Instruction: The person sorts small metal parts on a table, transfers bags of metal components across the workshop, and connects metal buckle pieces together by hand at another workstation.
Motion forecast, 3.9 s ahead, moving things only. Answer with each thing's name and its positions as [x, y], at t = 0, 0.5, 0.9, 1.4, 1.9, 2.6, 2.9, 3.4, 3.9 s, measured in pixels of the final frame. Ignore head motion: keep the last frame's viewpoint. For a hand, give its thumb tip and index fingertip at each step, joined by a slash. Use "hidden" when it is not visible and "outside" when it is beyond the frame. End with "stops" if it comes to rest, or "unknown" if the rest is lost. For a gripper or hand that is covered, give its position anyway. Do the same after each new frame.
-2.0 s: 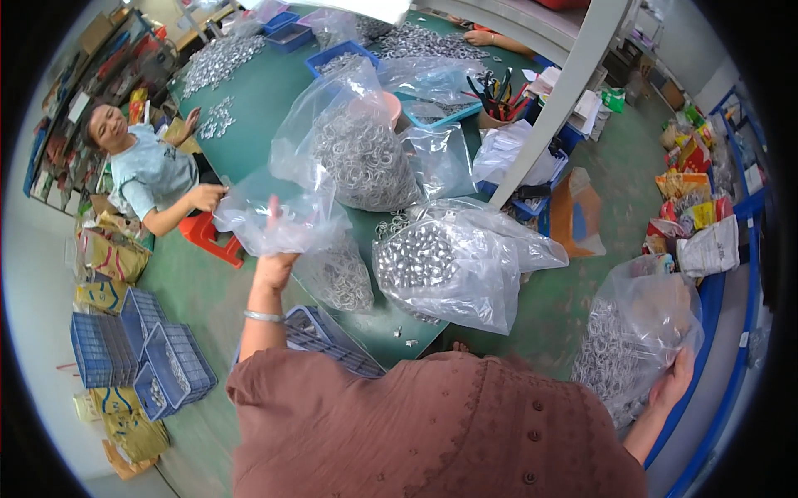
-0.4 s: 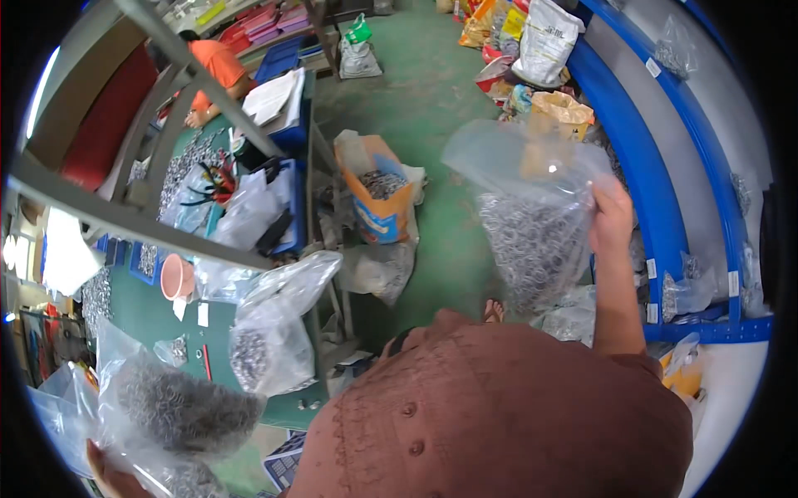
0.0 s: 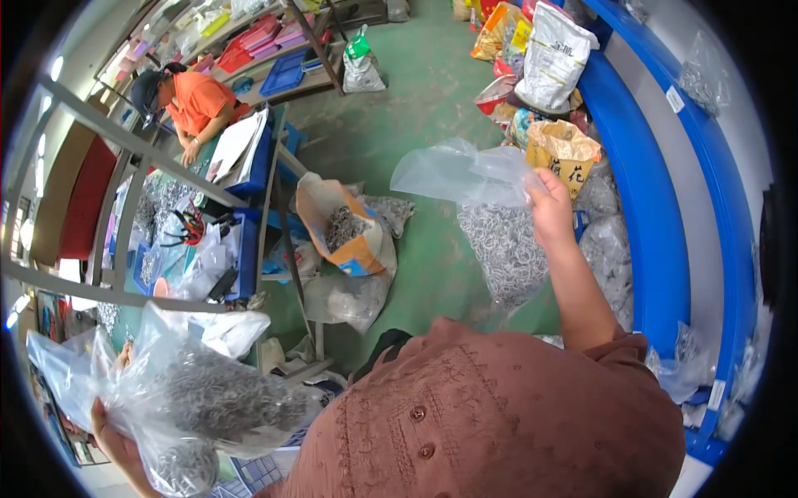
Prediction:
large clear plastic bag of metal buckles: [222, 392] [332, 108] [345, 25] [291, 33] [233, 49] [174, 95] [155, 112] [124, 153] [113, 193]
medium clear plastic bag of metal rings: [496, 227] [500, 117] [463, 57] [346, 35] [265, 47] [192, 88] [169, 107] [136, 152] [118, 199]
small clear plastic bag of metal rings: [162, 442] [287, 162] [314, 43] [293, 38] [232, 53] [177, 96] [153, 116] [119, 156] [113, 190]
left hand: [99, 398]/[107, 377] [242, 114]/[248, 115] [296, 19]/[297, 22] [277, 29]/[279, 31] [216, 50]/[217, 51] [163, 101]/[164, 101] [139, 122]/[140, 122] [104, 163]/[105, 162] [103, 197]/[102, 200]
right hand: [525, 180]/[522, 182] [526, 73]/[524, 73] [464, 23]/[465, 27] [346, 10]/[347, 11] [252, 30]/[254, 31] [180, 75]/[182, 75] [156, 97]/[158, 97] [119, 148]/[119, 148] [106, 195]/[106, 194]

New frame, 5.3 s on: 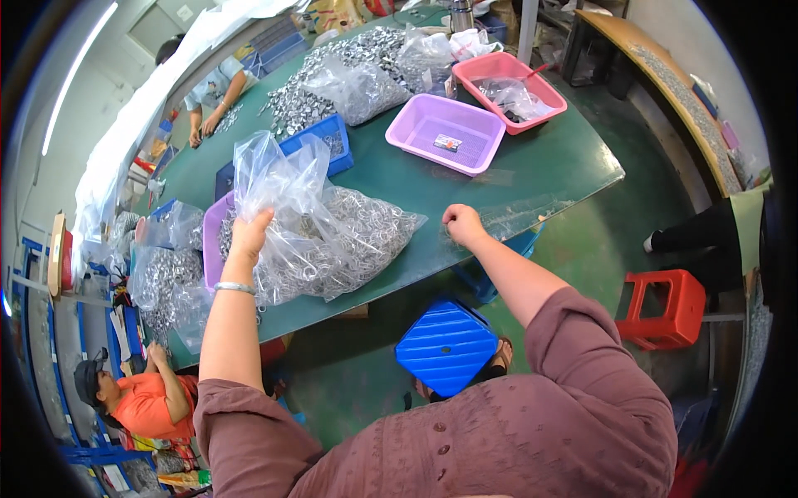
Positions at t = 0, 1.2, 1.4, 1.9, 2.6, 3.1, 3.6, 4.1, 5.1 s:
large clear plastic bag of metal buckles: [312, 237] [305, 232] [301, 242] [330, 229] [300, 254] [295, 231] stops
small clear plastic bag of metal rings: [281, 243] [286, 246] [281, 254] [298, 258] [296, 272] [199, 291] [213, 247] stops
left hand: [271, 209]/[267, 201] [266, 220]/[256, 223] [260, 226]/[253, 227] [278, 236]/[277, 226] [275, 251]/[276, 240] [161, 263]/[164, 254] [206, 252]/[193, 247] [275, 217]/[235, 201] [281, 281]/[283, 295]
right hand: [449, 226]/[445, 223] [698, 121]/[697, 123] [610, 139]/[609, 135] [462, 229]/[464, 209] [311, 229]/[298, 213] [312, 219]/[308, 203] [335, 223]/[323, 183] [349, 154]/[359, 154] [338, 202]/[340, 180]

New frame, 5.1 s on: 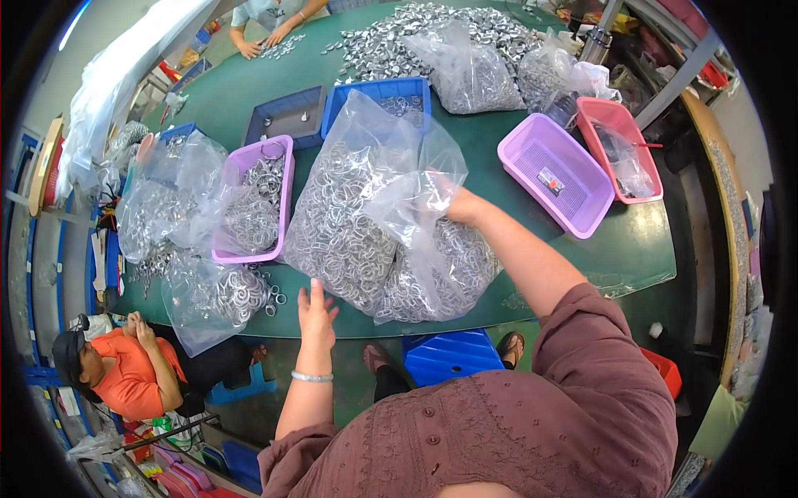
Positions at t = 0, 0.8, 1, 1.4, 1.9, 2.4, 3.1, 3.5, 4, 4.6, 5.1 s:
large clear plastic bag of metal buckles: [343, 212] [346, 201] [339, 204] [345, 201] [356, 202] [366, 203] [366, 198] [371, 202] [367, 208] [388, 212] [374, 219]
medium clear plastic bag of metal rings: [436, 249] [442, 250] [441, 249] [437, 258] [495, 262] [494, 268] [589, 143] [575, 145] [580, 138] stops
left hand: [317, 281]/[308, 287] [326, 260]/[309, 253] [333, 262]/[302, 256] [358, 276]/[323, 251] [360, 288]/[326, 257] [346, 295]/[326, 257] [337, 282]/[311, 273] [309, 277]/[319, 274] [315, 284]/[323, 297] [318, 274]/[330, 275] [332, 274]/[335, 276]
right hand: [416, 206]/[418, 173] [474, 211]/[470, 199] [481, 223]/[475, 200] [466, 221]/[468, 214] [558, 252]/[554, 243] [560, 269]/[553, 259] [663, 97]/[655, 93] [634, 126]/[648, 117] [426, 163]/[426, 149] [483, 228]/[484, 229] [286, 188]/[308, 167]

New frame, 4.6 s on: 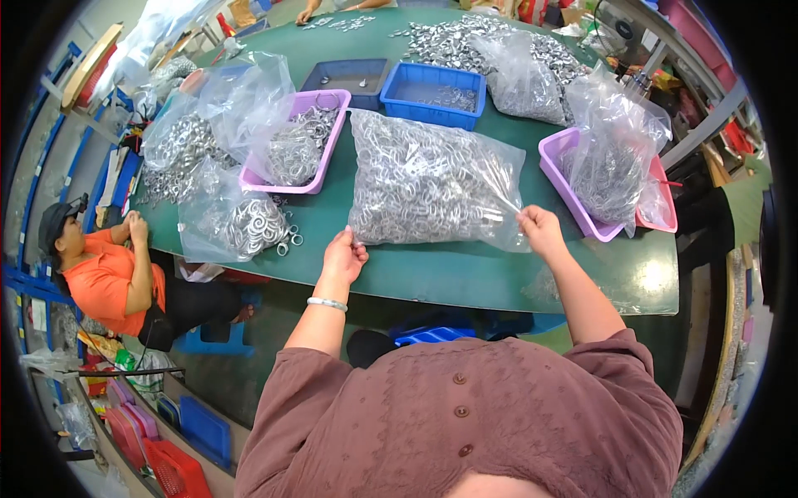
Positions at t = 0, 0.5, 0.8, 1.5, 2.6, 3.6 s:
large clear plastic bag of metal buckles: [430, 183] [412, 184] [403, 190] [447, 129] [471, 89] [505, 104]
left hand: [346, 225]/[357, 231] [360, 228]/[362, 231] [355, 225]/[359, 227] [378, 60]/[382, 64] outside [398, 92]/[424, 109]
right hand: [517, 216]/[517, 219] [343, 131]/[366, 121] [358, 131]/[362, 129] [491, 34]/[490, 34] [586, 18]/[583, 20] [652, 95]/[645, 93]

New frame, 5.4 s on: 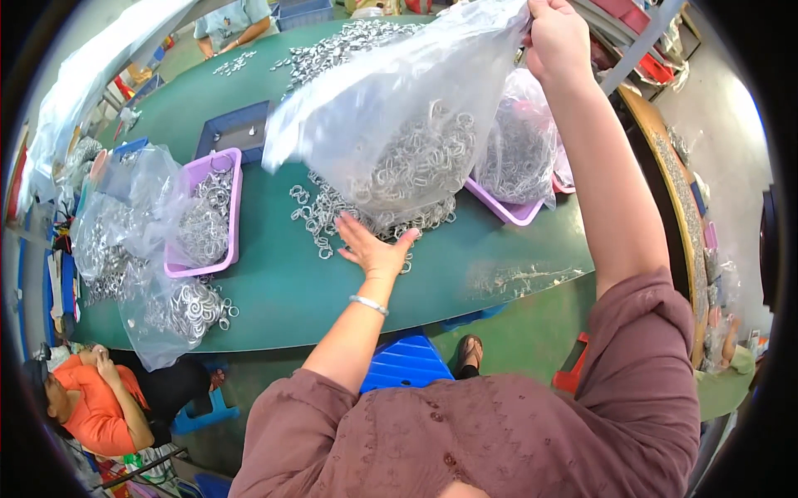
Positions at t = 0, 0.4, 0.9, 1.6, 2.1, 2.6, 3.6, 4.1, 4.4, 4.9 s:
large clear plastic bag of metal buckles: [399, 124] [436, 141] [399, 160] [433, 164] [461, 162] [481, 166] [533, 174] [586, 168] [559, 86] [454, 88]
left hand: [418, 228]/[343, 210] [404, 156]/[390, 126] [367, 148]/[347, 127] unknown
right hand: outside [542, 93]/[544, 52] [438, 141]/[440, 112] [499, 139]/[487, 131] [532, 145]/[525, 127] [564, 156]/[553, 139] [609, 169]/[603, 158] [670, 202]/[661, 190] [645, 125]/[632, 98] [487, 72]/[479, 63]

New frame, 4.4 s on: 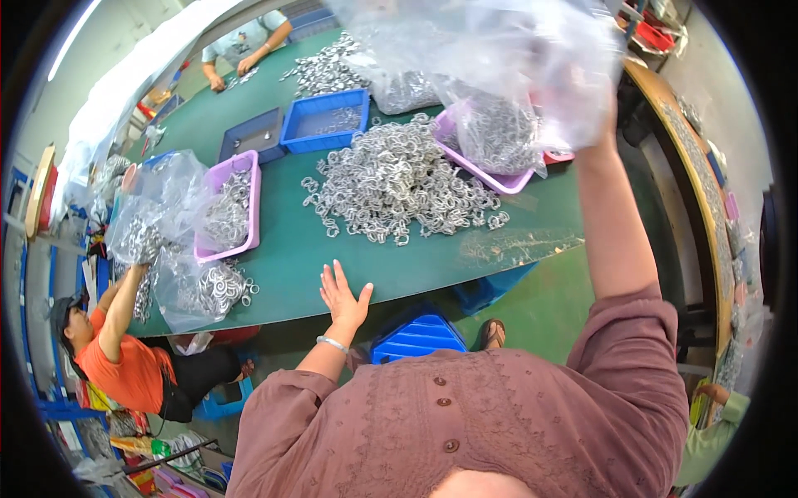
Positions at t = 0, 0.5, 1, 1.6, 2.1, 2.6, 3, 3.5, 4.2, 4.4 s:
large clear plastic bag of metal buckles: [499, 56] [435, 81] [432, 79] [432, 79] hidden hidden hidden hidden hidden hidden
dark blue plastic stool: [418, 340] [418, 340] [418, 340] [418, 340] [418, 340] [425, 353] [425, 357] [388, 348] [318, 351] [320, 355]
light blue plastic stool: [491, 289] [491, 289] [491, 289] [491, 289] [491, 289] [491, 289] [494, 292] [498, 297] [450, 356] [436, 361]
left hand: [369, 288]/[334, 262] [339, 288]/[311, 270] [343, 289]/[319, 271] [338, 291]/[313, 272] [328, 289]/[302, 272] [390, 371]/[377, 373] [376, 366]/[387, 368] [333, 350]/[344, 348] [275, 374]/[287, 362] [273, 376]/[284, 363]
right hand: [572, 64]/[552, 43] [453, 60]/[447, 54] [352, 132]/[353, 129] [352, 124]/[348, 118] [430, 204]/[421, 183] [517, 290]/[518, 295] [534, 269]/[515, 270] [517, 300]/[504, 300] [486, 323]/[491, 306] [453, 337]/[454, 314]

